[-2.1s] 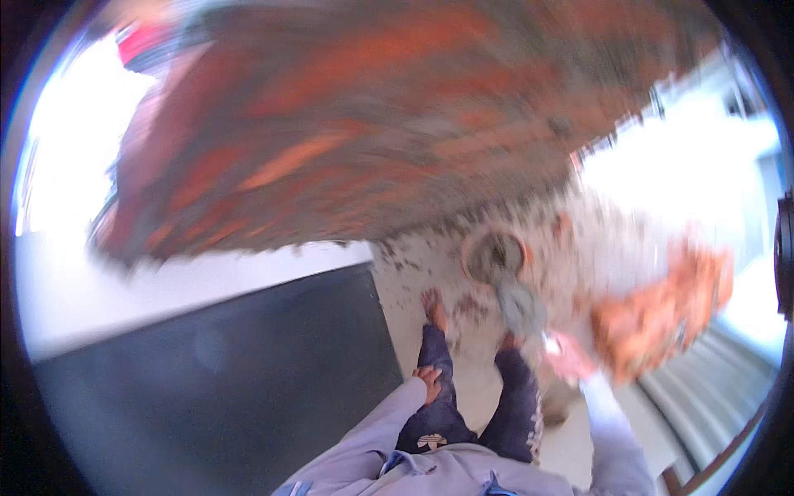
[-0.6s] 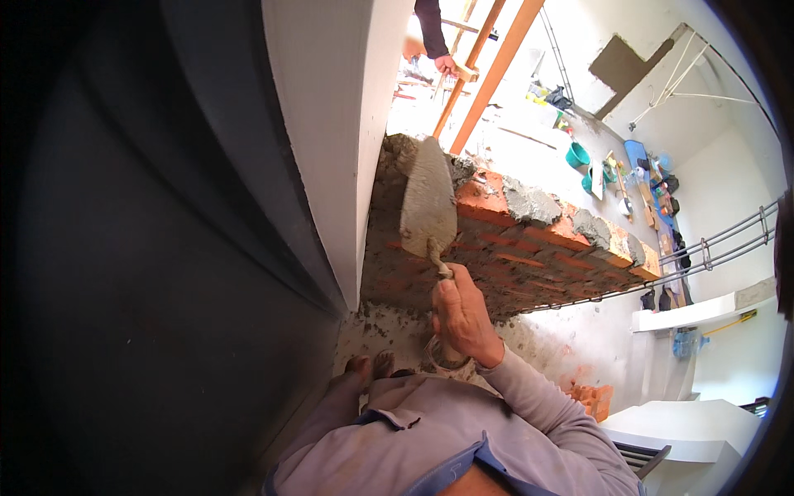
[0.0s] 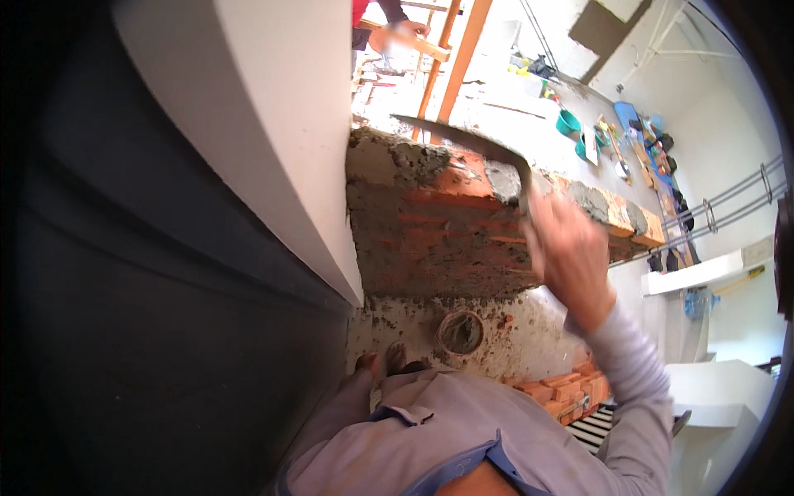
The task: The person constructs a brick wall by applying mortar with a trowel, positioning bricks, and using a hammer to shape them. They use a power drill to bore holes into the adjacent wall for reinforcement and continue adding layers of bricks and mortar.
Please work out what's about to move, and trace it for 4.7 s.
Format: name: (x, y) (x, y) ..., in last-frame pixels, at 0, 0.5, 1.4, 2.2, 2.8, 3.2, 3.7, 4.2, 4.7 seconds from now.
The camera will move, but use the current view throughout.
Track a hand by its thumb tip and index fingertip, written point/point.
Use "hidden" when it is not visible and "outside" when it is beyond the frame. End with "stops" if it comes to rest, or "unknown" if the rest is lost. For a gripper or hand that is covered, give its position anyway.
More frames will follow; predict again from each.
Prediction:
pointed steel trowel with wooden handle: (481, 145) (564, 244) (453, 340) (447, 342) (456, 335) (514, 356) (514, 152) (479, 151) (440, 215)
left hand: (375, 355)/(374, 363) (402, 387)/(394, 393) (401, 415)/(391, 403) (394, 414)/(386, 404) (405, 419)/(397, 410) (412, 414)/(406, 401) (375, 392)/(372, 392) (384, 366)/(379, 373) (363, 356)/(361, 360)
right hand: (515, 221)/(515, 188) (591, 311)/(595, 286) (451, 356)/(453, 357) (441, 352)/(442, 354) (452, 357)/(453, 356) (526, 391)/(527, 388) (555, 230)/(551, 207) (538, 196)/(516, 171) (459, 285)/(468, 271)

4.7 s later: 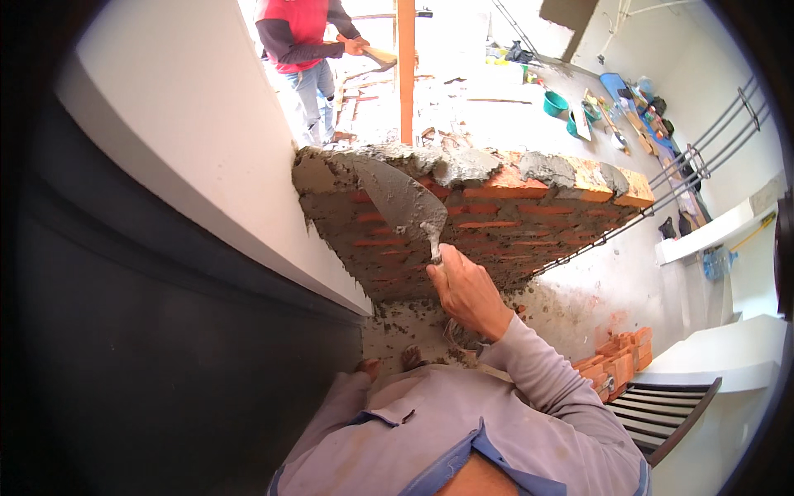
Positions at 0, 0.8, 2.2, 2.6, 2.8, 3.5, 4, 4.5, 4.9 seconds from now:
pointed steel trowel with wooden handle: (412, 208) (516, 292) (482, 344) (466, 338) (474, 339) (561, 279) (532, 154) (536, 159) (539, 163)
left hand: (380, 359)/(378, 362) (415, 393)/(411, 383) (413, 417)/(406, 403) (412, 418)/(404, 405) (416, 418)/(409, 406) (420, 397)/(412, 391) (389, 419)/(385, 416) (414, 429)/(411, 428) (416, 417)/(415, 417)
right hand: (436, 271)/(445, 258) (525, 340)/(528, 335) (477, 357)/(479, 359) (462, 346)/(461, 351) (469, 357)/(470, 354) (596, 326)/(592, 317) (555, 206)/(550, 179) (545, 200)/(539, 175) (542, 212)/(539, 192)

